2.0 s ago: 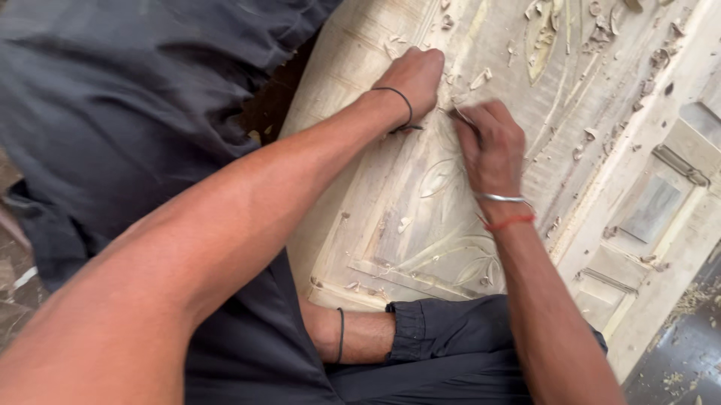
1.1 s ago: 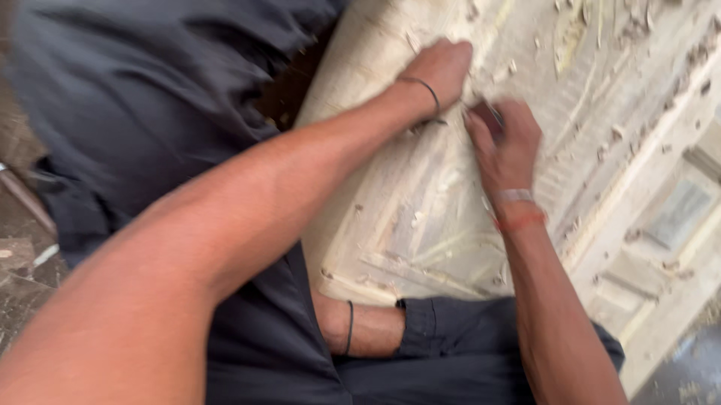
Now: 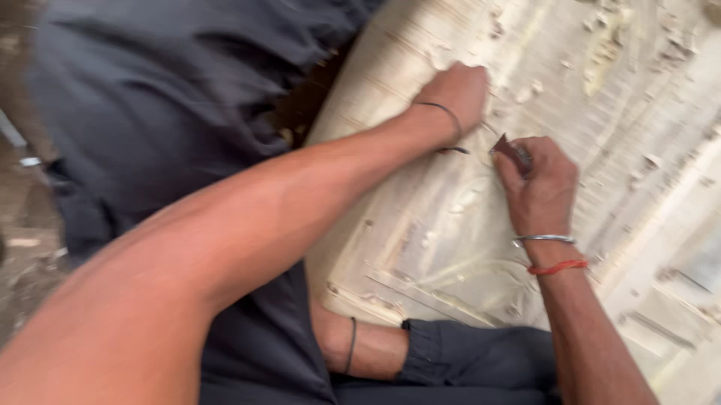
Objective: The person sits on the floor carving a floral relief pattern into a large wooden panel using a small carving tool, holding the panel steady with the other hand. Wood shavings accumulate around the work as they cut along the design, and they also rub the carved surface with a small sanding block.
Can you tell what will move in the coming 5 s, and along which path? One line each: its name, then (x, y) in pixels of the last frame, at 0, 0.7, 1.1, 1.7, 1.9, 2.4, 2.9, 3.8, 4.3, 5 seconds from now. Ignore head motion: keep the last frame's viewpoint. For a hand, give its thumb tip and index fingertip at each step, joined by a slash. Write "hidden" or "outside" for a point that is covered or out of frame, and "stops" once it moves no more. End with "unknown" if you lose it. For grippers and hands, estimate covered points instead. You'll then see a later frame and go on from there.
small folded piece of sandpaper: (513, 153) (504, 126) (516, 151) (519, 152) (509, 131) (511, 128) (520, 147) (520, 138) (515, 148) (491, 168)
left hand: (470, 87)/(473, 86) (477, 90)/(475, 93) (467, 91)/(468, 95) (470, 95)/(469, 98) (465, 99)/(470, 102) (471, 98)/(474, 97) (476, 93)/(481, 87) (482, 93)/(483, 84) (474, 96)/(479, 97) (470, 99)/(476, 101)
right hand: (493, 146)/(509, 142) (489, 140)/(505, 138) (492, 139)/(507, 134) (496, 139)/(510, 133) (496, 139)/(508, 133) (498, 140)/(512, 133) (499, 141)/(518, 140) (497, 137)/(511, 135) (500, 144)/(512, 144) (495, 175)/(492, 155)

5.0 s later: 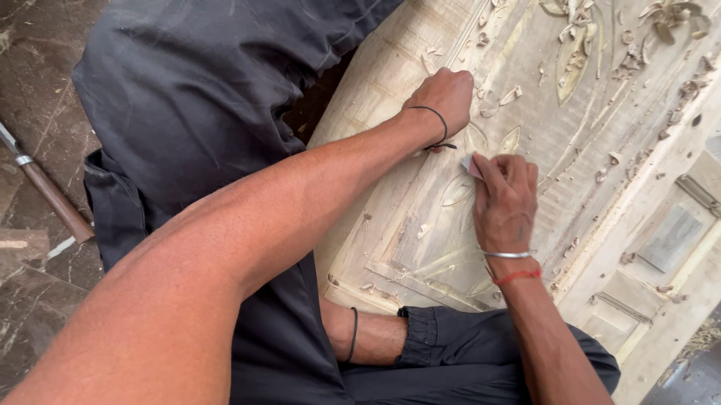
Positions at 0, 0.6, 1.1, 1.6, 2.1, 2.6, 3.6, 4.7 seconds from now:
small folded piece of sandpaper: (473, 166) (467, 163) (464, 136) (475, 147) (473, 161) (463, 144) (483, 157) (471, 143)
right hand: (477, 173)/(474, 154) (468, 163)/(467, 148) (467, 152)/(466, 140) (477, 156)/(472, 145) (474, 159)/(467, 145) (466, 155)/(465, 142) (477, 154)/(475, 142) (476, 157)/(474, 144)

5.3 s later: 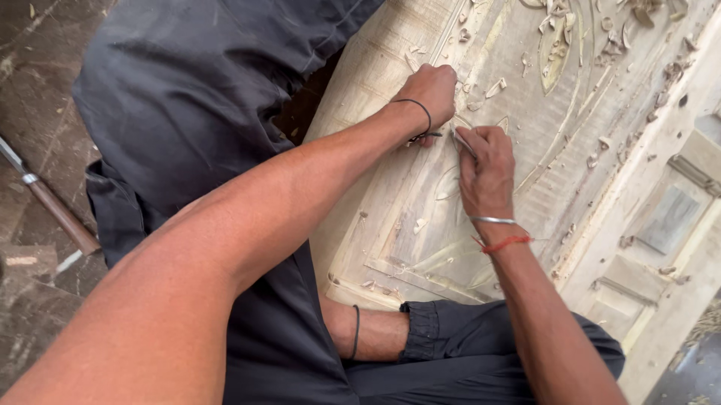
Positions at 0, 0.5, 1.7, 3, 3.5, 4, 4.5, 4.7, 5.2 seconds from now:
small folded piece of sandpaper: (462, 142) (468, 156) (465, 159) (459, 146) (469, 157) (464, 146) (467, 161) (461, 150) (459, 144)

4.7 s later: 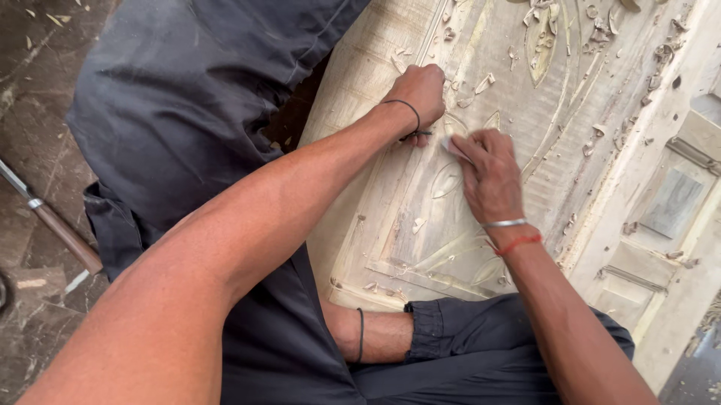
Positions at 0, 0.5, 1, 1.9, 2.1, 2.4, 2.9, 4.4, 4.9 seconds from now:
small folded piece of sandpaper: (454, 147) (451, 142) (451, 150) (454, 147) (451, 130) (451, 135) (456, 157) (527, 121) (483, 135)
right hand: (462, 155)/(453, 140) (459, 150)/(451, 134) (457, 152)/(448, 130) (459, 149)/(450, 128) (458, 147)/(450, 129) (460, 158)/(453, 133) (468, 164)/(456, 141) (517, 131)/(514, 127) (471, 142)/(491, 121)

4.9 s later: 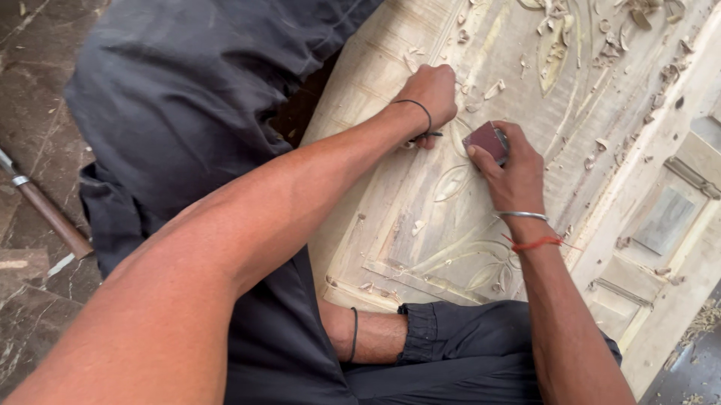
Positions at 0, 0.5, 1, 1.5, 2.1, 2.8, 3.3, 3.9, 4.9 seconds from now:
small folded piece of sandpaper: (486, 142) (477, 134) (477, 152) (480, 161) (474, 156) (471, 146) (474, 160) (471, 156) (481, 155)
left hand: (438, 102)/(438, 113) (433, 102)/(436, 113) (437, 98)/(439, 108) (435, 96)/(438, 100) (435, 92)/(441, 94) (436, 95)/(443, 96) (430, 99)/(435, 109) stops
right hand: (473, 148)/(494, 128) (467, 141)/(482, 135) (465, 156)/(474, 150) (461, 153)/(469, 146) (459, 149)/(468, 140) (458, 146)/(466, 138) (469, 160)/(470, 151) (465, 154)/(468, 148) (477, 159)/(479, 150)

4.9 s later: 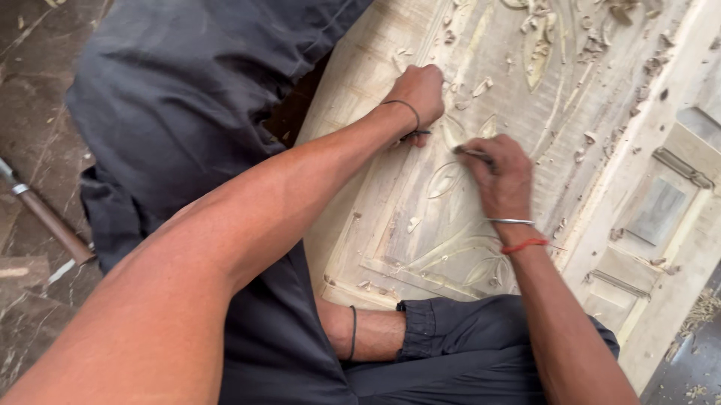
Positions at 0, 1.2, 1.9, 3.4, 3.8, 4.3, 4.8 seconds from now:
small folded piece of sandpaper: (472, 154) (465, 130) (467, 132) (446, 187) (462, 176) stops
left hand: (424, 100)/(430, 110) (426, 98)/(432, 109) (431, 94)/(436, 95) (426, 100)/(432, 111) (426, 101)/(428, 113) (428, 98)/(433, 107) (428, 98)/(435, 102)
right hand: (468, 157)/(470, 149) (468, 136)/(465, 129) (464, 132)/(457, 122) (460, 182)/(447, 172) (466, 177)/(455, 166) stops

